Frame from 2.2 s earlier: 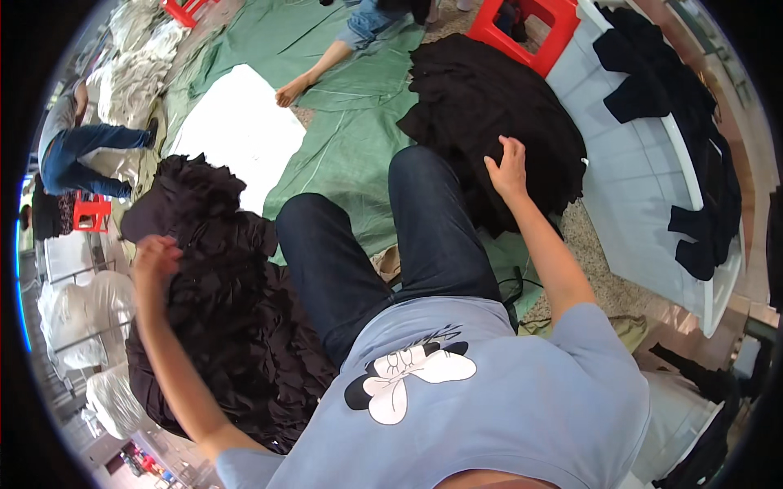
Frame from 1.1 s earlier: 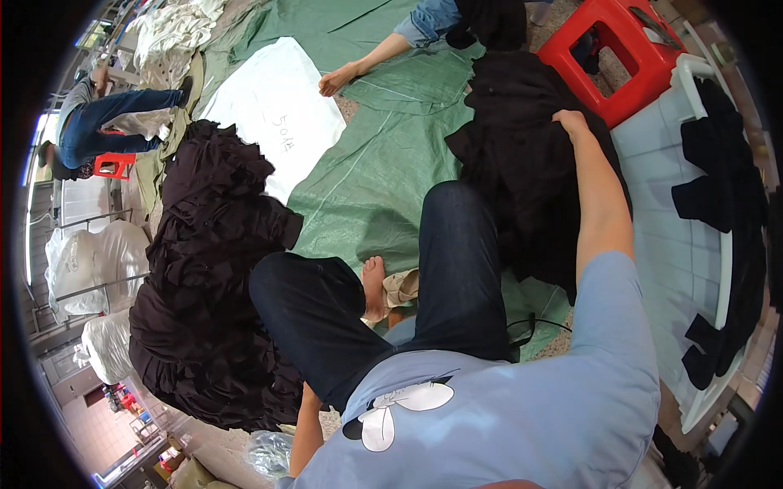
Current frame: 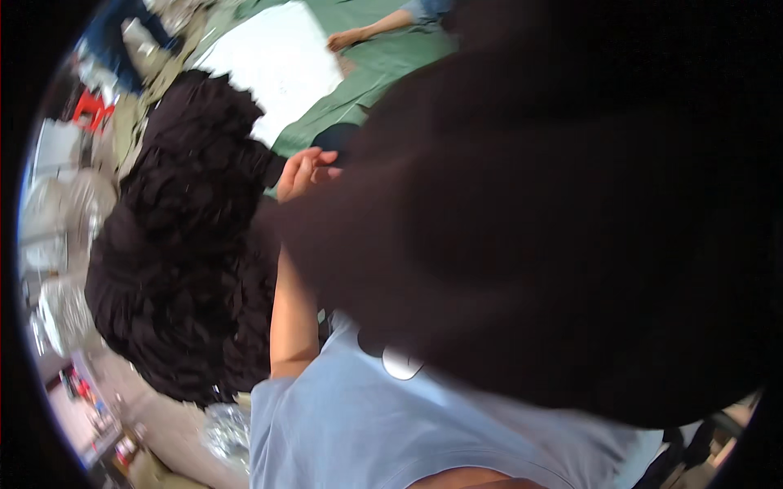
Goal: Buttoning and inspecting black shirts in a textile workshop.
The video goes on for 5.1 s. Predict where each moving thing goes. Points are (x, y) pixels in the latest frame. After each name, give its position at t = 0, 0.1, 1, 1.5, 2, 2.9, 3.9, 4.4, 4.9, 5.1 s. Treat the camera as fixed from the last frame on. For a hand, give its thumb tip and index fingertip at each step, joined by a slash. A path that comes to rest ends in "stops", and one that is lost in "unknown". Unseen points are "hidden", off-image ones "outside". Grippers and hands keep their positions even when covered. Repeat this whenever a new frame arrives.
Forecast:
stack of black shirts: (538, 220) (349, 216) (360, 218) (354, 232) hidden hidden hidden hidden hidden hidden
black button-up shirt: hidden hidden (380, 201) (395, 92) (387, 197) (383, 203) (369, 211) (368, 220) stops
left hand: (302, 169)/(311, 160) (284, 192)/(300, 186) (299, 203)/(297, 165) (174, 175)/(162, 156) (298, 244)/(297, 235) (352, 161)/(357, 147) (329, 162)/(335, 164) (336, 173)/(341, 173) (345, 183)/(341, 175) (348, 187)/(341, 174)
right hand: (546, 228)/(528, 152) (414, 218)/(383, 141) (477, 189)/(455, 175) (636, 67)/(635, 44) (486, 190)/(484, 188) (371, 175)/(369, 171) (358, 164)/(342, 162) (355, 177)/(349, 177) stops

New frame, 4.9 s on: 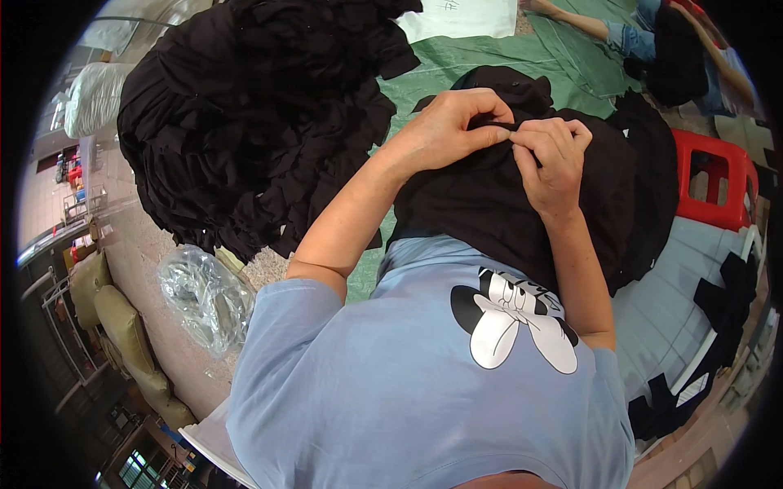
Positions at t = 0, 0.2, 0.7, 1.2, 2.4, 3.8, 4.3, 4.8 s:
left hand: (504, 134)/(504, 124) (505, 140)/(507, 124) (505, 134)/(512, 122) (479, 117)/(475, 109) (490, 126)/(488, 125) (496, 136)/(496, 136) (500, 136)/(502, 134) (511, 152)/(511, 136)
right hand: (515, 141)/(516, 138) (514, 141)/(519, 133) (517, 140)/(523, 133) (531, 131)/(526, 116) (515, 157)/(515, 148) (509, 156)/(512, 150) (516, 151)/(514, 144) (524, 150)/(521, 145)

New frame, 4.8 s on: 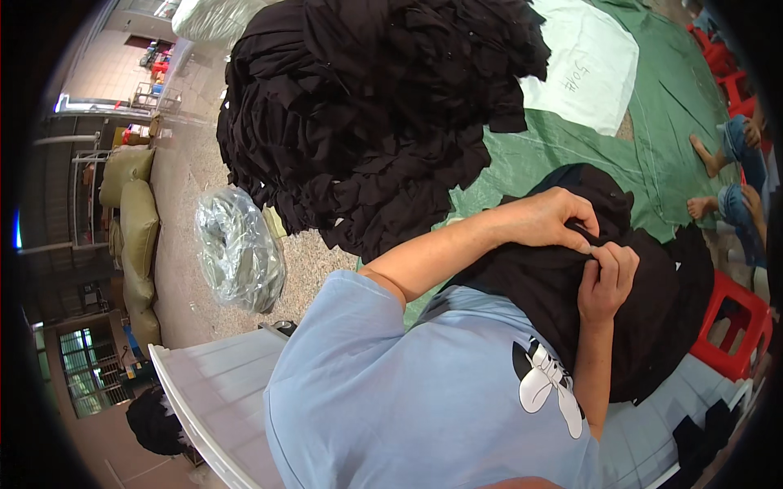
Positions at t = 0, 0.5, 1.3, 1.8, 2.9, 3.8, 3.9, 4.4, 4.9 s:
black button-up shirt: (569, 275) (560, 270) (564, 273) (610, 286) (606, 279) (568, 268) (564, 261) (564, 273) (562, 276)
left hand: (584, 250)/(589, 236) (579, 230)/(583, 228) (579, 236)/(578, 233) (553, 236)/(557, 226) (562, 225)/(574, 223) (575, 195)/(577, 199) (574, 187)/(578, 192) (577, 215)/(576, 209) (575, 218)/(574, 208)
right hand: (594, 253)/(595, 248) (585, 252)/(587, 245) (581, 255)/(585, 249) (566, 245)/(570, 240) (571, 239)/(580, 236) (585, 222)/(586, 212) (586, 233)/(592, 216) (577, 256)/(579, 254) (575, 259)/(581, 248)

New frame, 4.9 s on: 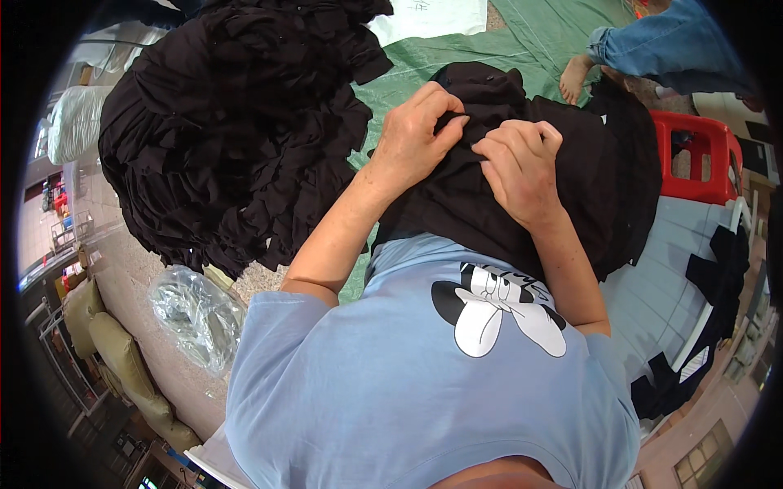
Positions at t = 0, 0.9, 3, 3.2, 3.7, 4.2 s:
black button-up shirt: (477, 183) (495, 180) (514, 197) (538, 186) stops
left hand: (460, 121)/(454, 112) (451, 157)/(457, 145) (484, 165)/(490, 150) (473, 171)/(480, 156) (453, 162)/(465, 153) (482, 157)/(493, 153)
right hand: (483, 160)/(481, 146) (470, 164)/(466, 150) (494, 175)/(504, 162) (484, 174)/(493, 163) (468, 168)/(477, 156) (497, 156)/(507, 149)

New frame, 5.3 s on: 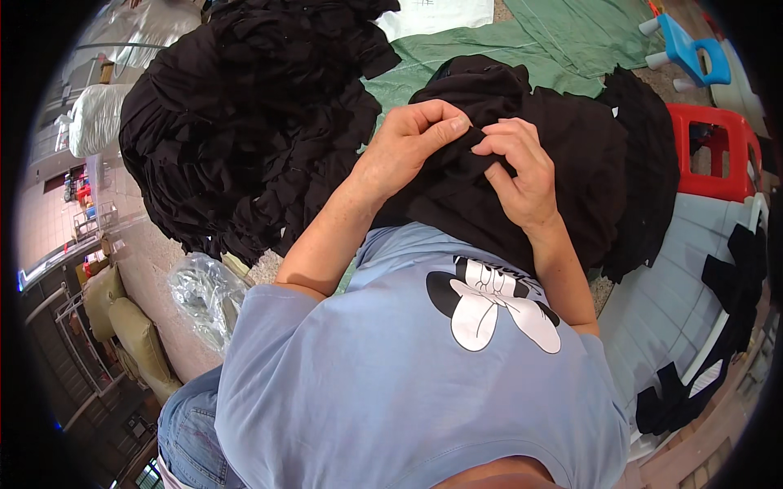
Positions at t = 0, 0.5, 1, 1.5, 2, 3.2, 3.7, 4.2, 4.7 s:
black button-up shirt: (483, 177) (483, 181) (484, 181) (485, 180) (487, 188) (493, 170) (547, 11) hidden hidden
left hand: (464, 123)/(469, 131) (466, 133)/(471, 134) (474, 141)/(477, 135) (480, 150)/(484, 140) (477, 157)/(482, 140) (477, 136)/(468, 125) unknown
right hand: (490, 164)/(481, 151) (490, 164)/(484, 149) (488, 154)/(488, 151) (499, 156)/(492, 150) (496, 156)/(494, 138) (508, 172)/(504, 158) (459, 200)/(465, 153) (462, 188)/(464, 149) (511, 116)/(509, 91)

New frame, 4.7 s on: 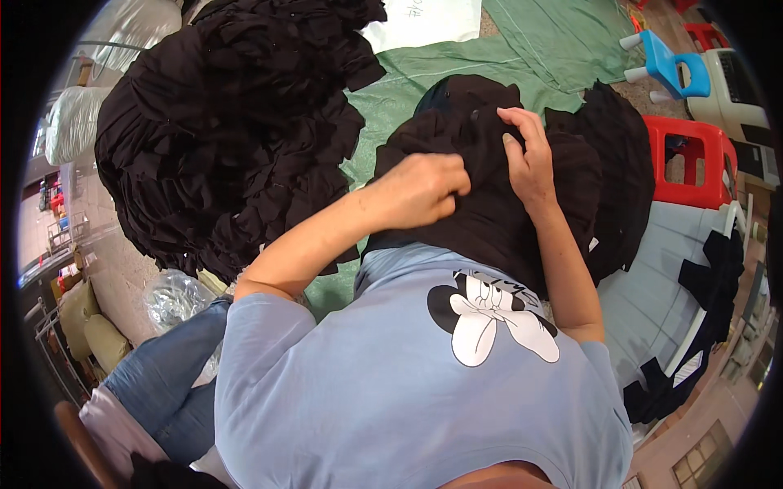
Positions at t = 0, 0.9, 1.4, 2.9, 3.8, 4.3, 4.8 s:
black button-up shirt: (483, 177) (524, 211) (524, 222) (551, 235) (511, 194) (506, 193) (517, 188)
left hand: (447, 196)/(458, 189) (502, 173)/(518, 157) (528, 187)/(535, 175) (508, 164)/(518, 143) (409, 101)/(435, 78) (485, 156)/(491, 155) (501, 143)/(504, 133)
right hand: (503, 136)/(504, 112) (537, 209)/(539, 197) (548, 186)/(553, 153) (540, 224)/(547, 206) (540, 203)/(540, 177) (502, 173)/(509, 171) (505, 154)/(514, 149)

